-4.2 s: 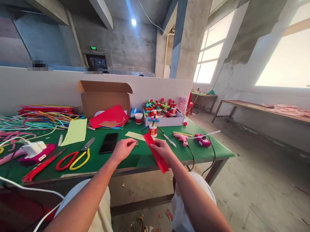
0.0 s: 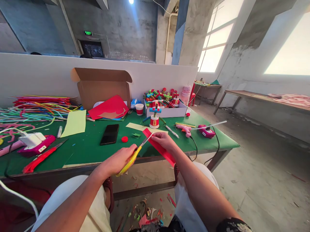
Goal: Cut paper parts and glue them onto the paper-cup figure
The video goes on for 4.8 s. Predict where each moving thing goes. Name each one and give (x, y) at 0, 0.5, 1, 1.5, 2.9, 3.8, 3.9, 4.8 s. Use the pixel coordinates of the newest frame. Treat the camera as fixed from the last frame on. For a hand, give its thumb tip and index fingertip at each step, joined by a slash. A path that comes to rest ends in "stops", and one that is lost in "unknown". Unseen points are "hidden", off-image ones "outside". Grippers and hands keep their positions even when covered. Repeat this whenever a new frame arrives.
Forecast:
scissors with yellow and red handles: (137, 152) (129, 145) (108, 133) (104, 134) (114, 136) (138, 135) (138, 134) (147, 146)
red paper strip: (159, 146) (162, 146) (158, 139) (149, 137) (131, 125) stops
small red paper piece: hidden (141, 144) (141, 144) hidden (143, 155) (148, 142) (148, 139) (163, 130)
left hand: (137, 158)/(133, 158) (138, 151)/(136, 149) (119, 133)/(116, 128) (116, 134)/(111, 129) (124, 139)/(120, 132) (148, 140)/(144, 130) (147, 138)/(143, 129) (149, 150)/(148, 142)
right hand: (149, 137)/(150, 139) (153, 132)/(155, 133) (162, 125)/(165, 126) (159, 128)/(163, 128) (144, 155)/(140, 156) (145, 142)/(147, 137) (145, 141)/(148, 136) (162, 129)/(166, 132)

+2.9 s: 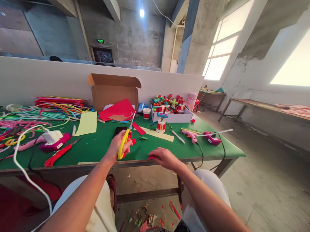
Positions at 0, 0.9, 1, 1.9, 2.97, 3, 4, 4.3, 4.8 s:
scissors with yellow and red handles: (126, 137) (148, 138) (148, 137) (156, 149) stops
small red paper piece: (151, 157) (157, 145) (158, 142) (172, 135) stops
left hand: (135, 141)/(132, 135) (158, 143)/(153, 134) (157, 141)/(152, 132) (157, 153)/(156, 145) (155, 154)/(158, 145) (155, 154)/(158, 145) (156, 156)/(159, 146) (154, 157)/(158, 148) (153, 158)/(158, 149)
right hand: (151, 157)/(148, 159) (154, 145)/(156, 140) (155, 144)/(157, 140) (170, 134)/(174, 136) stops

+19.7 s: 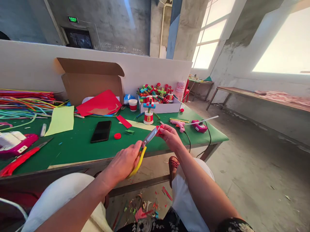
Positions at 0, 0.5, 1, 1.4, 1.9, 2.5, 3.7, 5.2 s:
scissors with yellow and red handles: (143, 147) (143, 147) (143, 147) (143, 148) (143, 147) (143, 148) (143, 147) (125, 130)
left hand: (136, 155)/(142, 147) (137, 154)/(142, 147) (137, 155)/(142, 148) (136, 155)/(142, 147) (137, 154)/(142, 147) (136, 155)/(142, 148) (137, 155)/(142, 149) (133, 134)/(130, 125)

